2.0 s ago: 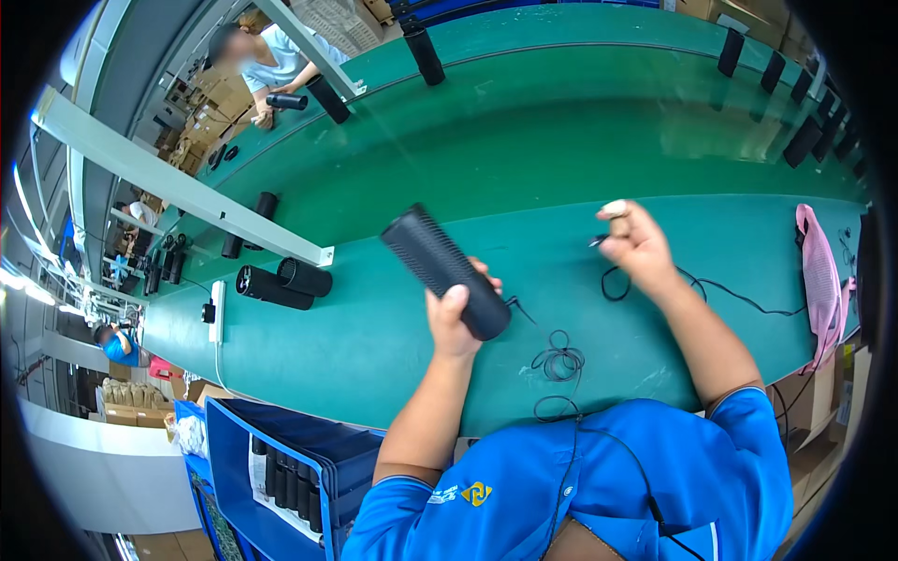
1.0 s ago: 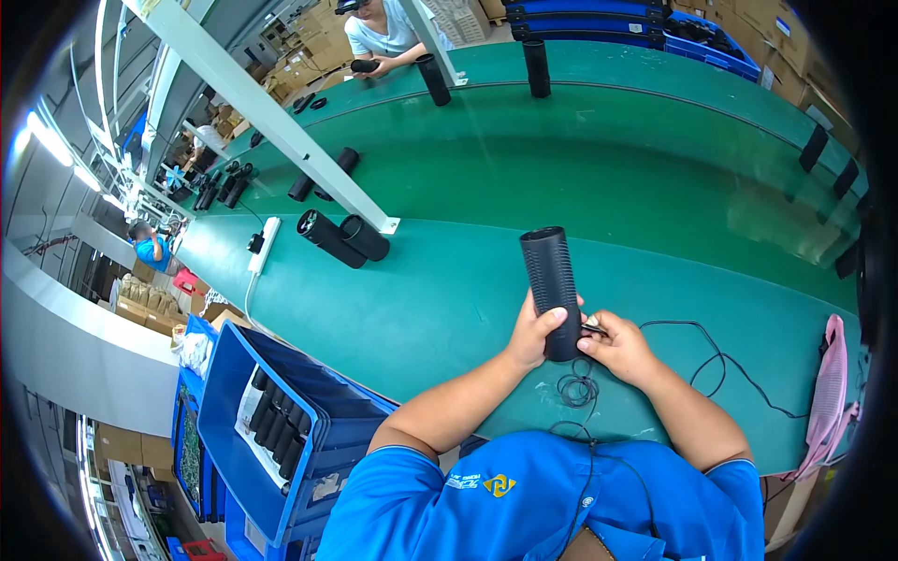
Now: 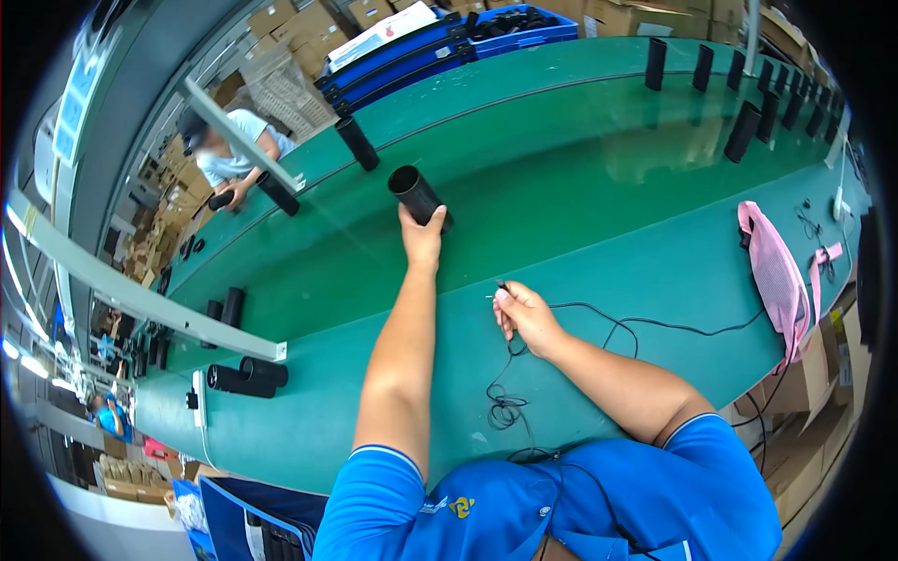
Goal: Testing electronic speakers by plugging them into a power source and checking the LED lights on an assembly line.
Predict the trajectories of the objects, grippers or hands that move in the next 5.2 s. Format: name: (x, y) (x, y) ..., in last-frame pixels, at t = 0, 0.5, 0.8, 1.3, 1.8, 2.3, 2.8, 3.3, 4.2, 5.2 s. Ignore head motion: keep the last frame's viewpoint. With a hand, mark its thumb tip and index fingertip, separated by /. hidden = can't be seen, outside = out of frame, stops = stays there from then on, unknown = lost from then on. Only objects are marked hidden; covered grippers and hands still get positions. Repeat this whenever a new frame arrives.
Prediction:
black perforated cylindrical speaker: (418, 196) (446, 188) stops
black perforated cylindrical speaker: (232, 309) (232, 309) (232, 309) (232, 309) (232, 309) (232, 309) (240, 297) (244, 310) (296, 256) (304, 346)
thin black USB power cable: (596, 311) (327, 533) (360, 553) (348, 551) (345, 546) (377, 432) (541, 337) (526, 336) (484, 359) (489, 425)
left hand: (439, 212)/(413, 202) (638, 349)/(648, 375) (622, 366)/(628, 379) (594, 370)/(603, 380) (605, 360)/(615, 371) (422, 279)/(422, 279) (262, 282)/(241, 289) (260, 274)/(236, 278) (314, 252)/(318, 240) (320, 342)/(361, 282)
right hand: (498, 295)/(496, 309) (339, 540)/(340, 527) (380, 552)/(364, 542) (366, 549)/(347, 541) (362, 543)/(343, 535) (385, 431)/(373, 424) (467, 330)/(464, 330) (470, 334)/(469, 335) (457, 303)/(452, 307) (433, 331)/(441, 359)

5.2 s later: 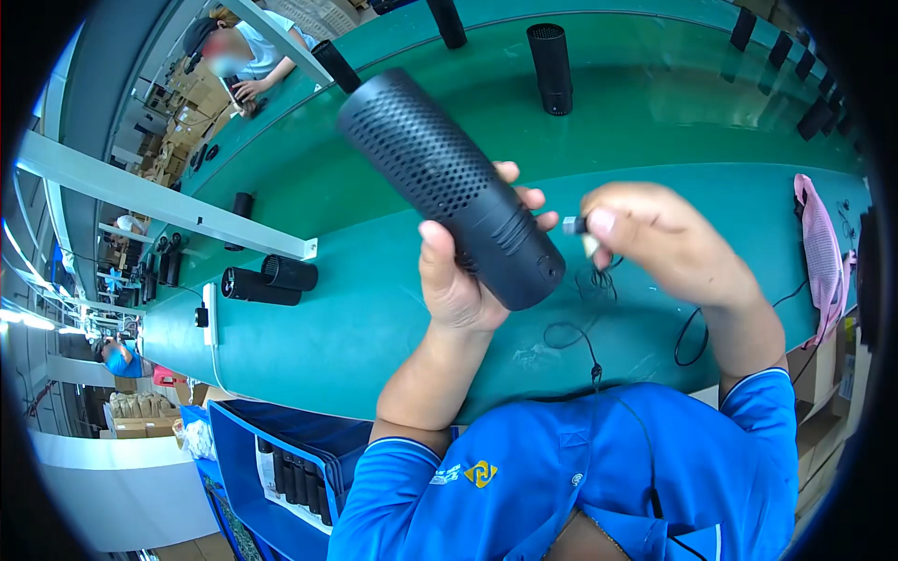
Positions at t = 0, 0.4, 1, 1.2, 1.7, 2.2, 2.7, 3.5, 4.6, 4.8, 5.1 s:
black perforated cylindrical speaker: (452, 189) (427, 221) (451, 207) (451, 197) (481, 205) (466, 203) (459, 206) (487, 184) (649, 338) (643, 350) (661, 366)
thin black USB power cable: (685, 331) (750, 310) (612, 269) (623, 249) (618, 272) (615, 275) (611, 276) (683, 279) stops
left hand: (417, 214)/(462, 146) (474, 298)/(418, 151) (531, 307)/(476, 169) (473, 234)/(476, 175) (499, 244)/(510, 187) (523, 263)/(479, 185) (515, 266)/(495, 188) (553, 256)/(492, 171) (621, 325)/(632, 270) (625, 330)/(634, 271) (641, 334)/(652, 303)
right hand: (607, 201)/(597, 244) (581, 273)/(600, 305) (590, 274)/(597, 286) (608, 263)/(589, 239) (604, 286)/(587, 225) (579, 289)/(588, 274) (582, 291)/(589, 272) (593, 283)/(591, 193) (632, 285)/(650, 221) (639, 269)/(617, 249) (625, 297)/(609, 292)

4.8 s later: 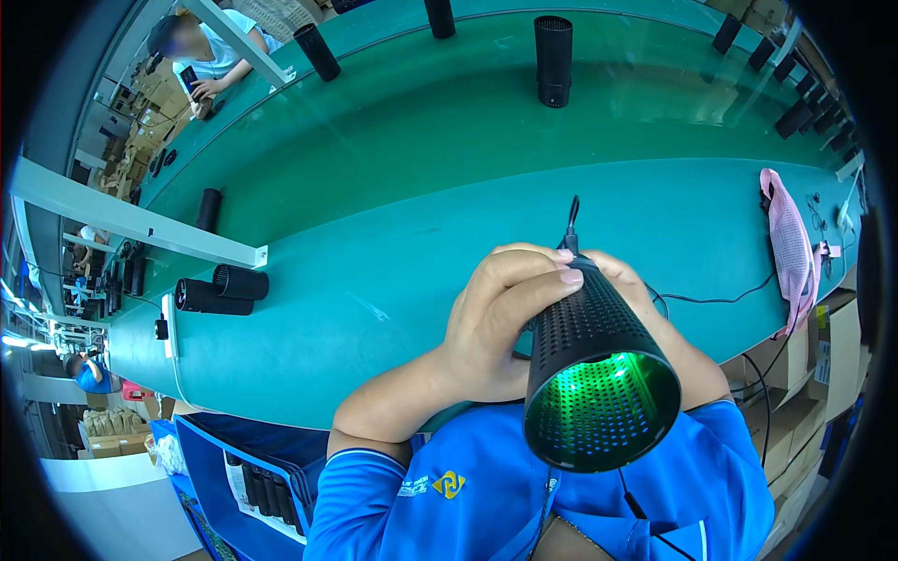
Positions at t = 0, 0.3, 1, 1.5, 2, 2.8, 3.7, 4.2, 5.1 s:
black perforated cylindrical speaker: (595, 358) (619, 373) (625, 369) (631, 369) (624, 360) (587, 366) (560, 261) (534, 232) (384, 108)
thin black USB power cable: (673, 297) (673, 297) (673, 297) (673, 297) (673, 297) (689, 293) (686, 304) (653, 311) (571, 256)
left hand: (577, 335)/(581, 275) (594, 340)/(603, 308) (599, 337)/(611, 301) (599, 359)/(617, 297) (584, 343)/(603, 280) (584, 350)/(596, 296) (555, 351)/(564, 250) (551, 291)/(530, 200) (409, 114)/(374, 104)
right hand: (592, 269)/(569, 249) (579, 298)/(561, 293) (576, 305)/(562, 271) (577, 307)/(565, 295) (579, 279)/(564, 280) (593, 297)/(589, 271) (579, 325)/(578, 303) (579, 291)/(577, 279) (619, 204)/(604, 211)

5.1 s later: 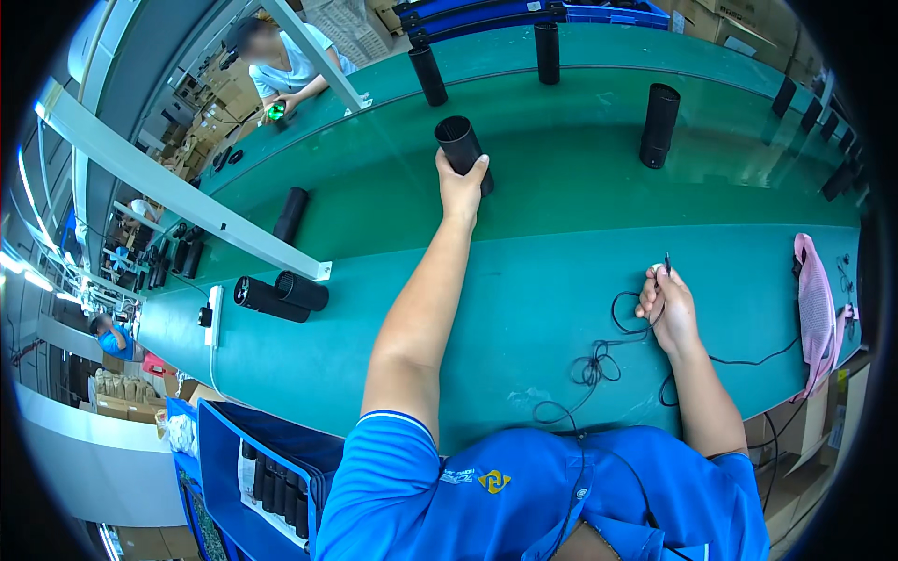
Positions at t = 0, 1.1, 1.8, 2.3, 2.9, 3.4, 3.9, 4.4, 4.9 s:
black perforated cylindrical speaker: (463, 151) (489, 147) stops
black perforated cylindrical speaker: (290, 216) (305, 208) (388, 200) (517, 238) (482, 254) (512, 375) (481, 251) (497, 254) (493, 251)
thin black USB power cable: (617, 311) (620, 312) (618, 284) (711, 356) (694, 350) (698, 352) (605, 330) (601, 333) (590, 326)
left hand: (486, 161)/(453, 145) (307, 213)/(292, 210) (367, 207)/(420, 159) (473, 258)/(515, 212) (516, 314)/(495, 235) (562, 360)/(500, 258) (496, 289)/(501, 242) (529, 311)/(497, 240) (531, 304)/(488, 233)
right hand: (665, 267)/(651, 272) (657, 274)/(647, 282) (615, 260)/(604, 288) (613, 316)/(602, 343) (594, 332)/(594, 359) (589, 332)/(606, 352) (595, 335)/(578, 319) (585, 348)/(569, 304) (561, 345)/(573, 334)

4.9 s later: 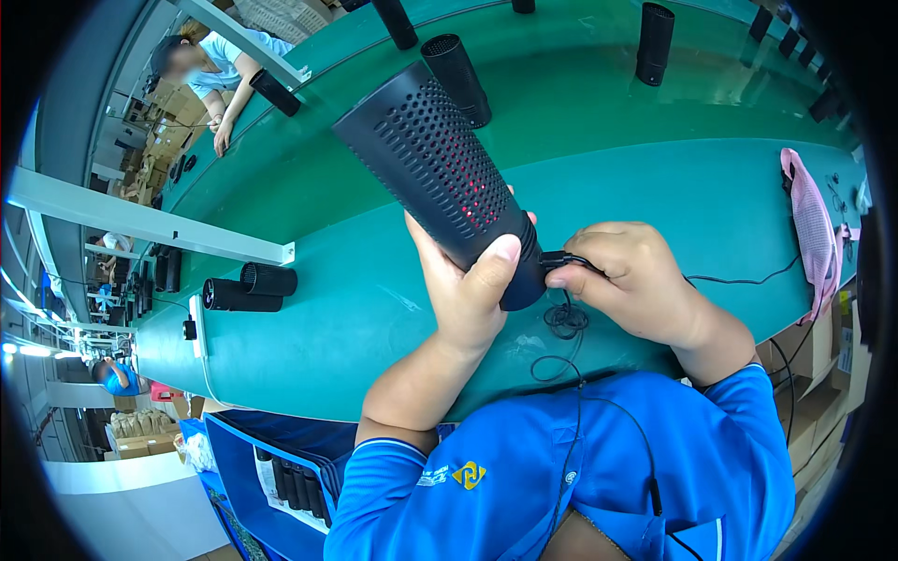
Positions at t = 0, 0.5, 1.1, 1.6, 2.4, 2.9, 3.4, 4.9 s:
black perforated cylindrical speaker: (446, 187) (461, 194) (525, 174) (623, 339) (629, 349) stops
thin black USB power cable: (585, 262) (605, 272) (689, 276) stops
left hand: (510, 246)/(445, 172) (517, 255)/(477, 181) (568, 253)/(521, 170) (601, 303)/(601, 258) (602, 301)/(610, 260) (603, 301)/(613, 260) stops
right hand: (554, 289)/(566, 274) (574, 300)/(585, 288) (598, 260)/(597, 194) (584, 292)/(593, 234) (584, 294)/(593, 243) (585, 294)/(594, 243) (586, 292)/(596, 245) (584, 288)/(591, 239)

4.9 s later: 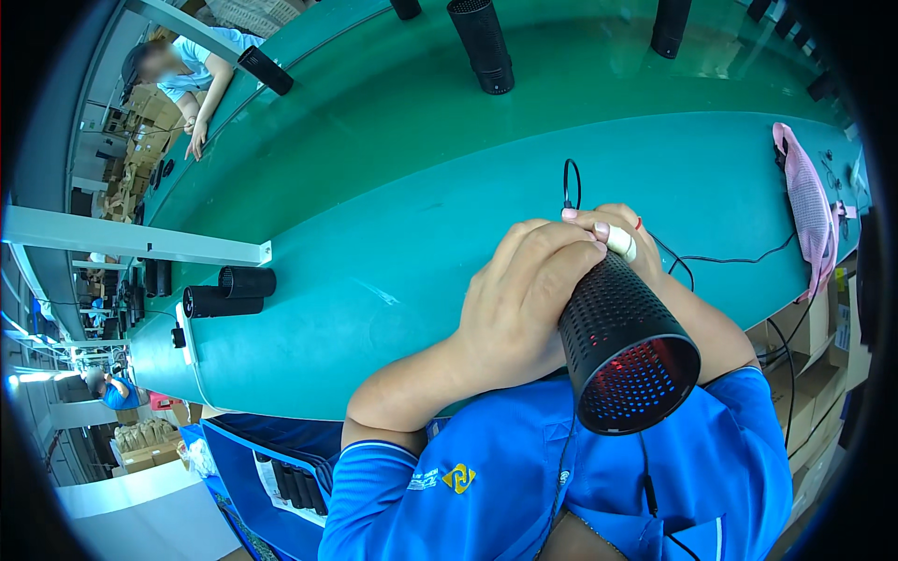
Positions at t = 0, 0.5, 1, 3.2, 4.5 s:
black perforated cylindrical speaker: (622, 337) (619, 334) (617, 332) (614, 335) (593, 339)
left hand: (585, 293)/(603, 248) (585, 292)/(600, 244) (586, 293)/(602, 244) (589, 294)/(603, 248) (567, 302)/(572, 263)
right hand: (567, 272)/(572, 221) (567, 273)/(571, 222) (567, 281)/(569, 223) (566, 277)/(575, 222) (554, 283)/(551, 236)

